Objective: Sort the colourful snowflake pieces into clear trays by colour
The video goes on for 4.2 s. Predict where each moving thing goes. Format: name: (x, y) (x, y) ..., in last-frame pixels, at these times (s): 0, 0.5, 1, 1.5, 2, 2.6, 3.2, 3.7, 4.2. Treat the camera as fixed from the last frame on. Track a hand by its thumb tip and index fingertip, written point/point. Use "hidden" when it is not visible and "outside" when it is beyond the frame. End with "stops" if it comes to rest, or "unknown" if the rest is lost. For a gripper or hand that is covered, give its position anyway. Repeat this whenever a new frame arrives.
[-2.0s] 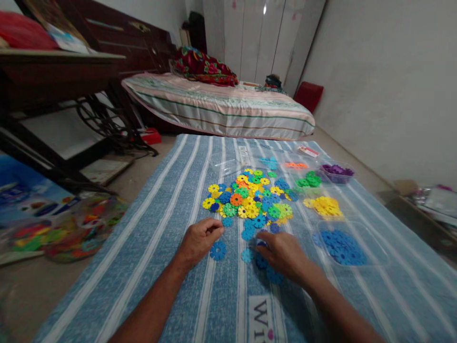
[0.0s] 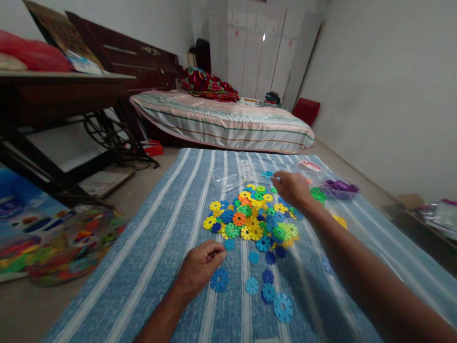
small light blue snowflake piece: (254, 257) (254, 257) (253, 268) hidden hidden hidden hidden hidden hidden
small light blue snowflake piece: (252, 285) (252, 285) (252, 285) (252, 285) (252, 285) (267, 263) hidden hidden hidden
small sky blue snowflake piece: (268, 293) (268, 293) (268, 293) (268, 293) (268, 293) (268, 293) (268, 293) (268, 293) (271, 279)
right hand: (273, 178)/(274, 177) (257, 262)/(258, 259) (258, 273)/(255, 273) (276, 170)/(278, 167) (256, 294)/(257, 280) (269, 267)/(270, 270) (279, 215)/(278, 219) (273, 300)/(268, 288) (273, 281)/(272, 279)

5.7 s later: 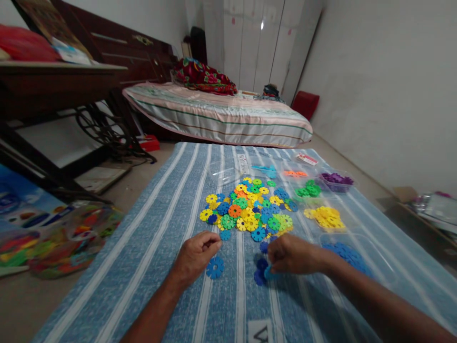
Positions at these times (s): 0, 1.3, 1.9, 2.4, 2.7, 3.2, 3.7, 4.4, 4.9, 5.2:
large blue snowflake piece: (214, 268) (214, 268) (217, 266) (215, 267) (282, 245) (367, 257) stops
dark blue snowflake piece: (262, 265) (264, 265) (262, 265) (261, 261) (261, 259) (261, 255) stops
large orange snowflake piece: (235, 212) (235, 212) (235, 212) (235, 212) (235, 212) (235, 212) (235, 212) (244, 220) (261, 234) (268, 237)
left hand: (220, 243)/(222, 246) (221, 243)/(222, 244) (218, 265)/(221, 250) (226, 259)/(213, 266) (295, 244)/(288, 247) (248, 230)/(248, 232) (209, 209)/(203, 204) (234, 218)/(227, 205) (247, 241)/(245, 220) (259, 219)/(259, 206)
right hand: (276, 270)/(277, 269) (260, 273)/(261, 261) (262, 263)/(262, 262) (261, 258)/(259, 256) (259, 257)/(255, 251) (257, 271)/(257, 267) (254, 268)/(252, 264) (264, 218)/(268, 210) (264, 218)/(266, 210) (267, 216)/(264, 210)

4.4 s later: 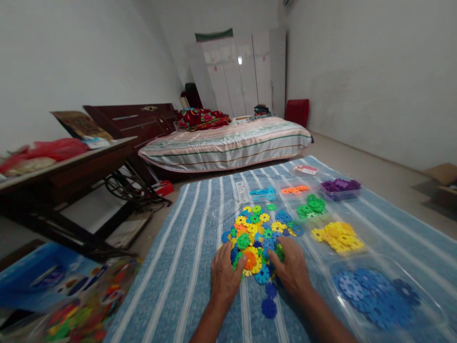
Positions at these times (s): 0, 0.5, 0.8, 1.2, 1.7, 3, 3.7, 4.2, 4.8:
large orange snowflake piece: (248, 260) (267, 275) (276, 284) stops
pile of mixed colour snowflake pieces: (256, 242) (256, 246) (255, 244) (253, 246) (250, 245) (251, 250) (253, 247) (253, 252) (254, 259)
left hand: (241, 256)/(232, 243) (258, 282)/(251, 258) (263, 255)/(262, 239) (286, 227)/(280, 214) (293, 224)/(287, 216) (274, 231)/(279, 230) (280, 233)/(286, 233) unknown
right hand: (271, 252)/(275, 240) (270, 252)/(271, 241) (272, 250)/(268, 243) (278, 246)/(271, 249) (277, 248)/(270, 251) (274, 249)/(269, 254) (273, 248)/(269, 252) (271, 242)/(270, 248) (272, 242)/(271, 247)

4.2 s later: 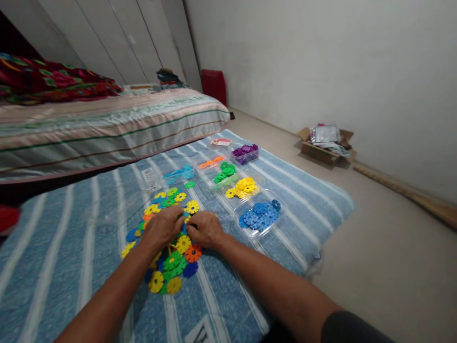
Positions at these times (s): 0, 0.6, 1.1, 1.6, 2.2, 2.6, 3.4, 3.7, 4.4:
pile of mixed colour snowflake pieces: (162, 245) (162, 252) (162, 252) (162, 252) (162, 252) (162, 252) (162, 252) (164, 255) (165, 254)
right hand: (188, 226)/(189, 232) (190, 226)/(190, 231) (191, 225)/(191, 230) (194, 228)/(192, 234) (196, 231)/(193, 236) (195, 234)/(193, 238) (191, 236)/(191, 241) (190, 234)/(192, 242) (188, 231)/(190, 240)

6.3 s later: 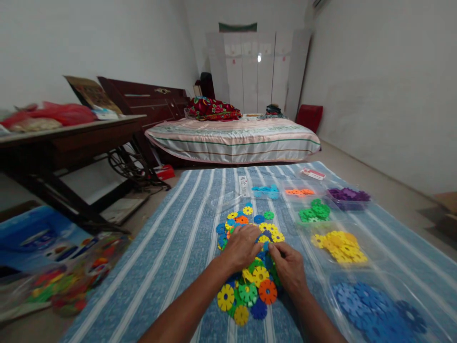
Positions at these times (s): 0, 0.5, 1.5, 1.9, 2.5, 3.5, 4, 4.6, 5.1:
yellow snowflake piece: hidden hidden hidden (274, 251) (321, 245) hidden hidden hidden hidden
left hand: (260, 245)/(264, 237) (255, 258)/(259, 257) (227, 237)/(226, 233) (225, 235)/(226, 232) stops
right hand: (270, 245)/(267, 254) (271, 244)/(268, 253) (269, 250)/(269, 254) (273, 246)/(272, 254) (307, 232)/(307, 235) (271, 247)/(275, 246) (273, 248)/(276, 247) (297, 232)/(297, 229) (278, 240)/(282, 245)

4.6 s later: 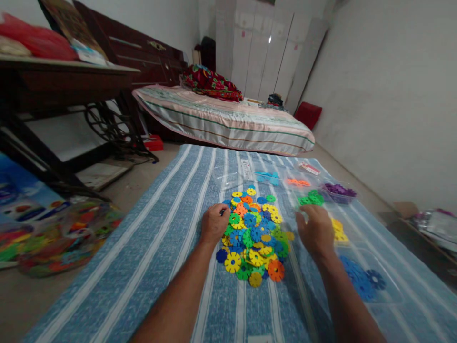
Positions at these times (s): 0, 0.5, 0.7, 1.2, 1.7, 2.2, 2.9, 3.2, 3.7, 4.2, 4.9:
yellow snowflake piece: (289, 236) (289, 236) (289, 236) (289, 236) (289, 233) (318, 222) hidden hidden hidden hidden hidden
large yellow snowflake piece: hidden hidden hidden hidden hidden (256, 257) (256, 257) (256, 257) (256, 257) (256, 256) (319, 230)
right hand: (299, 212)/(298, 210) (277, 219)/(278, 224) (281, 218)/(280, 225) (307, 219)/(304, 220) (294, 236)/(289, 239) (317, 218)/(316, 221) (268, 239)/(267, 245) (282, 228)/(279, 238) (267, 244)/(266, 246) (258, 246)/(258, 253) (307, 224)/(306, 224)

